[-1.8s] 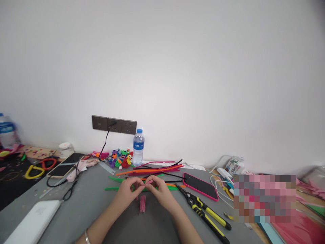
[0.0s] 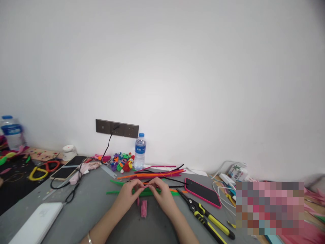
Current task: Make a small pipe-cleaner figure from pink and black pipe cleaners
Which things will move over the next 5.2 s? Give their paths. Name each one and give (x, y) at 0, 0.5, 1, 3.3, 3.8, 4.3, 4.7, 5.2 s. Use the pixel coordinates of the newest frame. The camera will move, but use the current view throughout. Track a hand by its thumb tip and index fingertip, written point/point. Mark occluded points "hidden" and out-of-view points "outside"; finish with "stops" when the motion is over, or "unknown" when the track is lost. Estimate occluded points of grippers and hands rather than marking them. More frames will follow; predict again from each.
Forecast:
pink hot glue gun: (84, 169) (84, 169) (84, 169) (138, 153) (158, 163) (165, 167) (158, 170) (164, 168)
translucent glue stick: hidden hidden hidden (124, 147) (139, 159) (152, 170) (142, 164) (126, 163)
right hand: (149, 185)/(148, 188) (150, 184)/(149, 182) (75, 201)/(79, 174) (135, 177)/(134, 164) (160, 171)/(157, 179) (161, 176)/(161, 180) (158, 180)/(152, 179) (161, 177)/(159, 181)

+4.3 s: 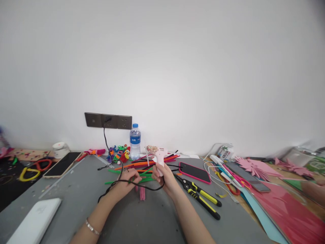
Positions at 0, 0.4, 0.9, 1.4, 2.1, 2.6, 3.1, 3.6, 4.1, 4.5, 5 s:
folded pink pipe-cleaner bundle: (142, 192) (142, 192) (142, 192) (142, 192) (142, 192) (142, 192) (142, 192) (142, 192) (142, 192) (142, 193) (139, 179)
pink hot glue gun: (159, 155) (154, 157) (159, 155) (158, 156) (156, 157) (156, 157) (158, 156) (183, 151) (168, 153) (165, 154) (163, 153)
translucent glue stick: (148, 158) (137, 154) (121, 154) (88, 155) (91, 157) (90, 161) (95, 161) stops
left hand: (140, 177)/(138, 183) (140, 167)/(138, 163) (128, 161)/(129, 164) (109, 156)/(112, 157) (100, 155)/(103, 163) (101, 154)/(100, 165) (102, 154)/(107, 155) (118, 164)/(117, 155) (131, 177)/(128, 176) (143, 203)/(144, 184) (138, 184)/(140, 175)
right hand: (157, 163)/(157, 166) (153, 167)/(148, 167) (156, 163)/(154, 167) (154, 165)/(153, 173) (152, 166)/(152, 175) (153, 166)/(152, 176) (158, 164)/(155, 174) (185, 156)/(179, 152) (165, 158)/(161, 158) (162, 159)/(157, 158) (162, 159)/(154, 157)

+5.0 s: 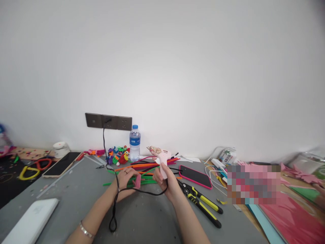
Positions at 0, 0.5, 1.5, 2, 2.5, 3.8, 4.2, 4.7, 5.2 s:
folded pink pipe-cleaner bundle: (138, 182) (127, 165) (127, 166) (126, 164) (124, 163) (128, 164) (128, 165) (130, 165) (140, 175)
pink hot glue gun: (162, 156) (147, 166) (146, 167) (145, 168) (145, 168) (147, 166) (147, 166) (151, 163) (75, 149)
left hand: (137, 186)/(139, 177) (128, 169)/(127, 160) (128, 170)/(127, 161) (126, 168)/(124, 160) (125, 167)/(123, 159) (127, 169)/(127, 158) (127, 169)/(128, 158) (130, 171)/(131, 160) (135, 170)/(137, 166)
right hand: (161, 162)/(153, 160) (145, 174)/(140, 176) (143, 174)/(142, 181) (143, 176)/(142, 182) (142, 177)/(142, 183) (144, 174)/(142, 179) (144, 175)/(143, 181) (153, 168)/(145, 167) (79, 164)/(85, 156)

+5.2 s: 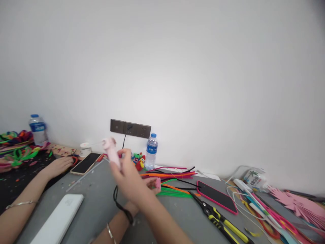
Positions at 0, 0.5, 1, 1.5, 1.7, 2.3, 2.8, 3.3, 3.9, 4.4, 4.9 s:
folded pink pipe-cleaner bundle: (158, 184) (161, 187) (142, 168) (143, 168) (145, 168) (153, 177) (153, 178) (160, 192) (159, 196) (156, 187) (155, 183)
short pink pipe-cleaner piece: hidden hidden (157, 190) (152, 189) (151, 189) (162, 182) (161, 174) (164, 183) (163, 198) (166, 206) (163, 208)
pink hot glue gun: (111, 150) (95, 177) (97, 179) stops
left hand: (153, 178)/(154, 174) (163, 194)/(163, 182) (145, 171)/(142, 163) (146, 172)/(142, 163) (148, 173)/(145, 165) (154, 183)/(152, 172) (156, 183)/(154, 172) (161, 200)/(165, 190) (161, 204)/(167, 194) (158, 192)/(160, 183) (157, 189)/(157, 179)
right hand: (112, 164)/(116, 157) (97, 184)/(100, 171) (103, 229)/(97, 224) (155, 189)/(155, 190) (155, 189)/(155, 190) (166, 174)/(165, 176) (168, 172)/(167, 174) (169, 181)/(169, 182) (165, 188)/(165, 191) (168, 181)/(168, 183) (162, 211)/(164, 210)

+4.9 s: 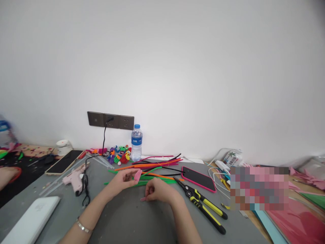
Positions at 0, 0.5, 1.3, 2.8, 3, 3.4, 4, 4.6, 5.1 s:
folded pink pipe-cleaner bundle: (138, 176) (139, 176) (141, 182) (141, 187) stops
short pink pipe-cleaner piece: (145, 199) (154, 168) (151, 170) (144, 184) (144, 184) (143, 184) (142, 183) (142, 183) hidden
left hand: (139, 181)/(141, 171) (140, 183)/(142, 171) (141, 187)/(146, 179) (141, 194)/(148, 184) (141, 193)/(148, 185) (141, 192)/(147, 186) stops
right hand: (145, 201)/(147, 200) (154, 170)/(155, 169) (153, 171)/(155, 172) (146, 184)/(146, 184) (146, 184)/(147, 184) (144, 182)/(145, 184) (145, 183)/(146, 184) stops

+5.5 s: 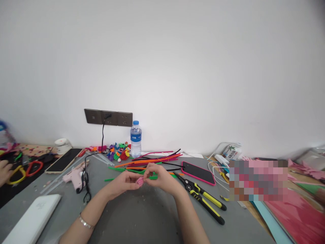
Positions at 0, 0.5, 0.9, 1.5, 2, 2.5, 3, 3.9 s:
folded pink pipe-cleaner bundle: (140, 182) (140, 182) (140, 182) (140, 178) (140, 175) (138, 173) (139, 170) (140, 168)
left hand: (142, 187)/(148, 183) (142, 187)/(147, 184) (142, 187)/(147, 183) (141, 181)/(145, 179) (140, 175)/(143, 176) (140, 173)/(140, 174) (138, 172)/(137, 171) (136, 169)/(136, 169)
right hand: (146, 180)/(145, 182) (145, 180)/(144, 182) (146, 180)/(144, 182) (147, 176)/(145, 178) (146, 175)/(144, 177) (143, 174)/(142, 177) (144, 170)/(143, 166) (144, 169)/(144, 169)

